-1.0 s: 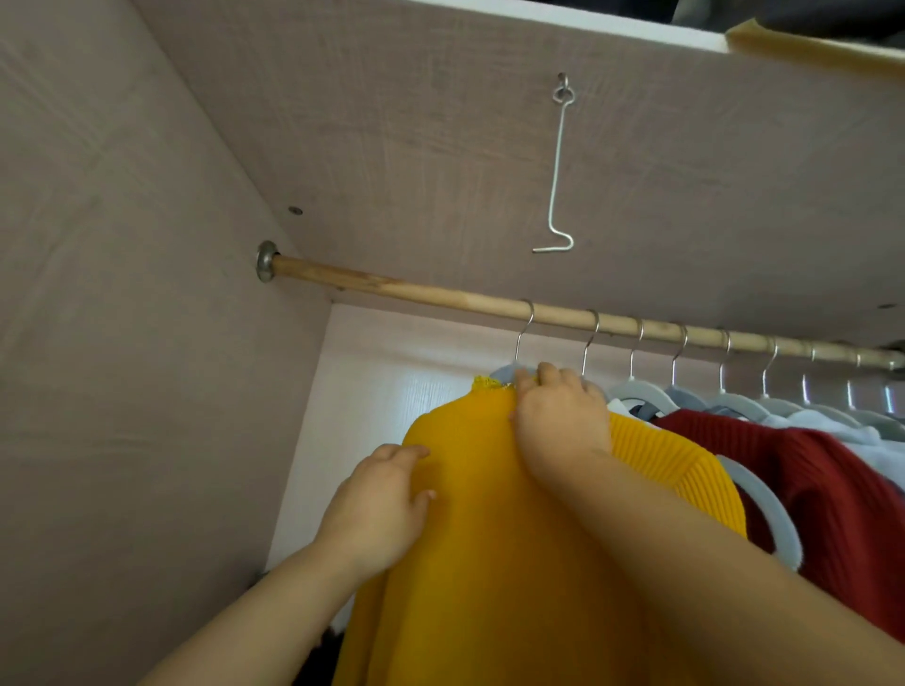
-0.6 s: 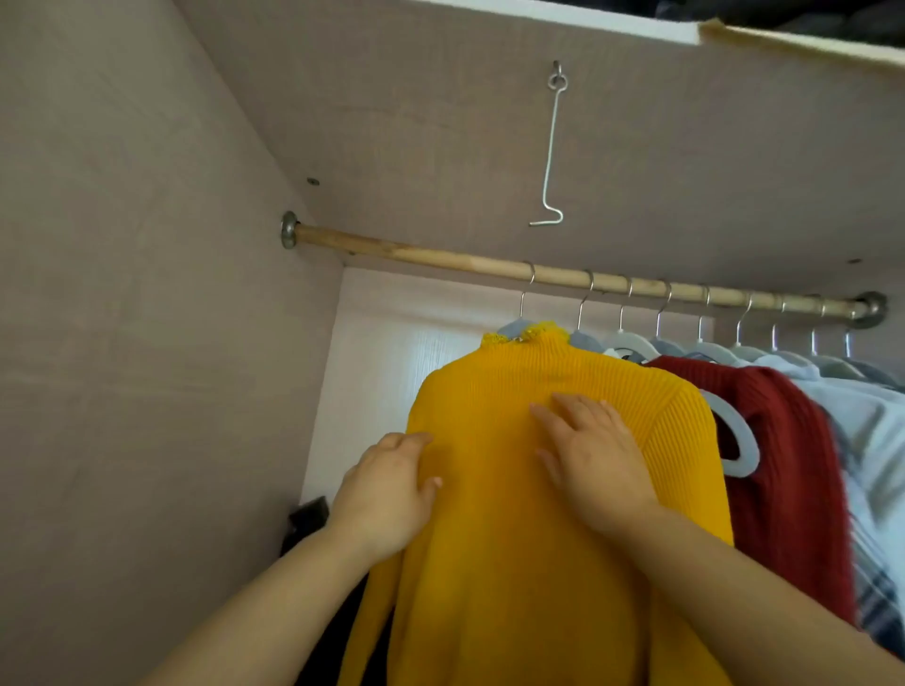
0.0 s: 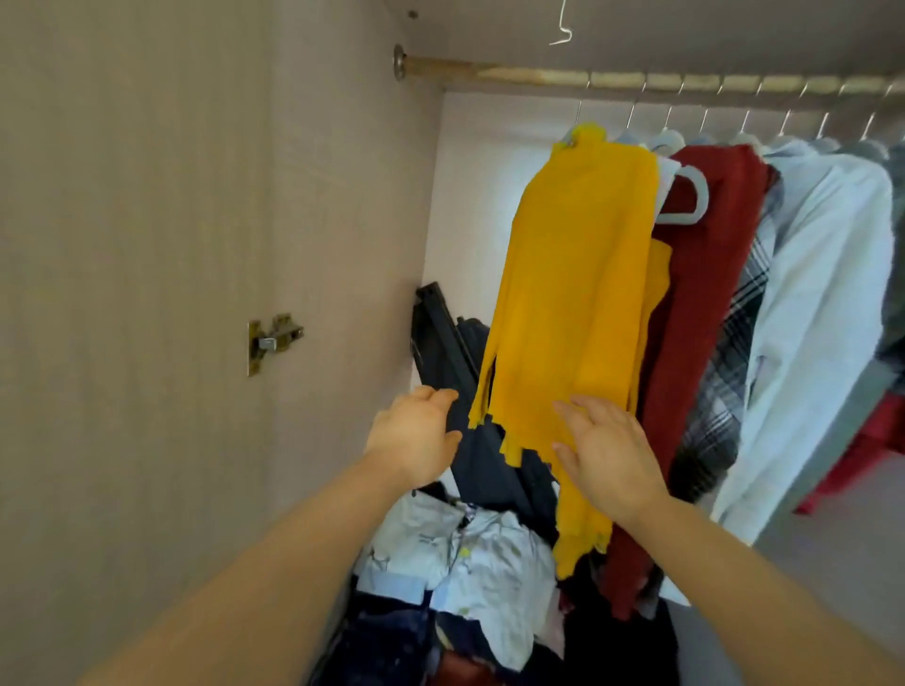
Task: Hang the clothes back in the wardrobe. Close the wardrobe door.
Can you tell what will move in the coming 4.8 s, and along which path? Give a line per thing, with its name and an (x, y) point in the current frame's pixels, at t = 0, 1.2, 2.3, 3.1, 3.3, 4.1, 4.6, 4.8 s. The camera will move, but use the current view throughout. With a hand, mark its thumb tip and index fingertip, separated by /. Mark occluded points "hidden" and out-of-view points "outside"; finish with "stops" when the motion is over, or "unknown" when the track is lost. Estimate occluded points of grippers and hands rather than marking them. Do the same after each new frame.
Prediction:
white patterned wardrobe door (left-hinged): (134, 339) (134, 339) (223, 164) (434, 231) (435, 231) (444, 247) hidden hidden

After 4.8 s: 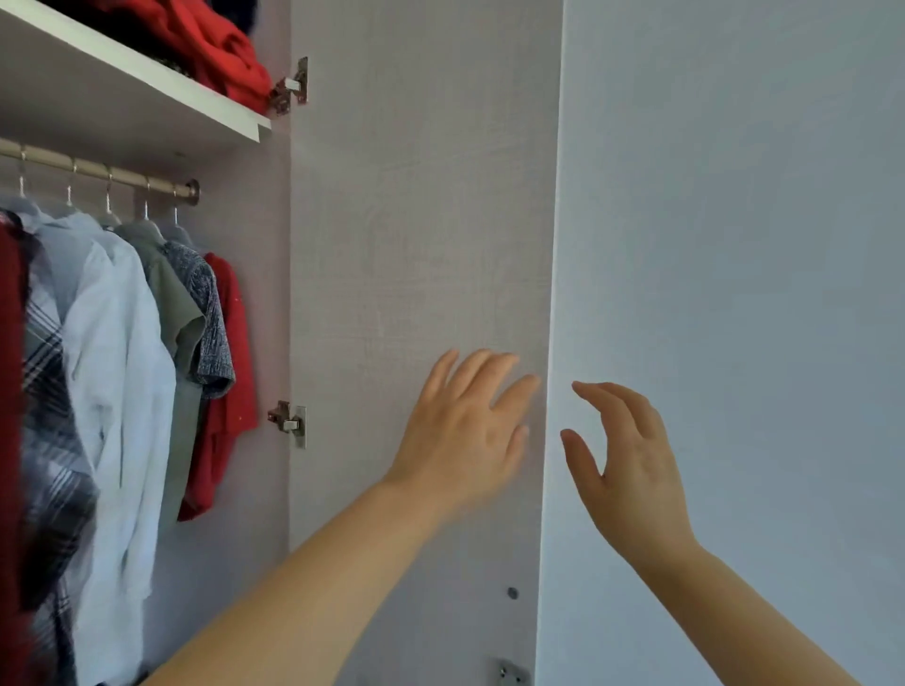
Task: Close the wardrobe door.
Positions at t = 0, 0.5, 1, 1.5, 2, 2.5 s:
white patterned wardrobe door (right-hinged): (421, 325) (437, 333) (319, 386) (140, 364) (69, 341) (114, 357)
left hand: (513, 431)/(519, 384) (550, 364)/(519, 352) (324, 379)/(326, 347) outside outside outside
right hand: (568, 433)/(575, 387) (555, 432)/(544, 394) (328, 496)/(348, 406) outside outside outside

